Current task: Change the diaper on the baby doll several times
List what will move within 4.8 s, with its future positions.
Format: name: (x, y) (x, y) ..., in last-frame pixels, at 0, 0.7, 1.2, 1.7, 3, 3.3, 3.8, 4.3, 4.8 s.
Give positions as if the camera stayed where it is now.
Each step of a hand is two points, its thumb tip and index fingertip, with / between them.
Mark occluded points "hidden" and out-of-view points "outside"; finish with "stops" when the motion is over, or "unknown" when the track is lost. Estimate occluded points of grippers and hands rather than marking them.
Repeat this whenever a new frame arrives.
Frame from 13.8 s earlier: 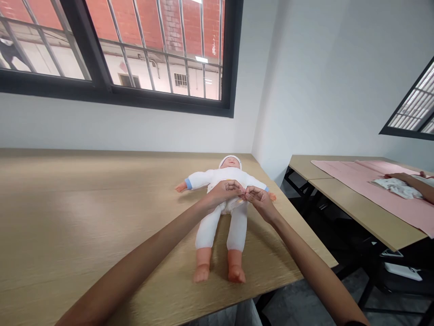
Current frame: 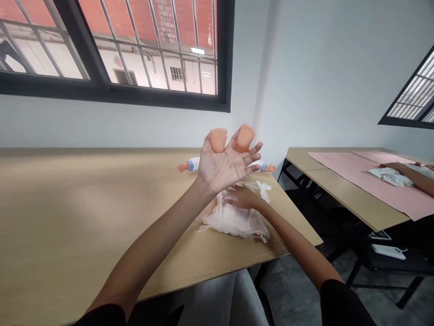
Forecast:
baby doll in white outfit: (229, 163) (228, 163) (226, 164) (227, 165) (231, 183) stops
white disposable diaper: (234, 214) (232, 215) hidden hidden hidden (230, 204) (229, 204) (228, 206) (228, 212)
left hand: (223, 131)/(248, 129) (219, 130)/(247, 130) (219, 132)/(244, 130) (219, 135)/(246, 132) (229, 215)/(241, 218) (227, 222)/(239, 228) (222, 219)/(237, 221) (211, 236)/(236, 231) (229, 197)/(226, 192)

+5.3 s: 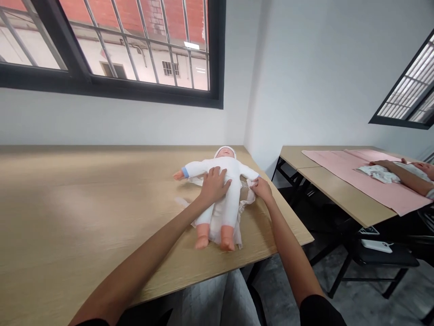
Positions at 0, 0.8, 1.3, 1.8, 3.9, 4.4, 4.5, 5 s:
left hand: (229, 180)/(226, 171) (229, 181)/(226, 171) (230, 182)/(229, 174) (246, 187)/(249, 182) (243, 191)/(242, 194) stops
right hand: (252, 187)/(253, 182) (254, 180)/(256, 178) (253, 182)/(255, 178) (254, 173)/(258, 173) unknown

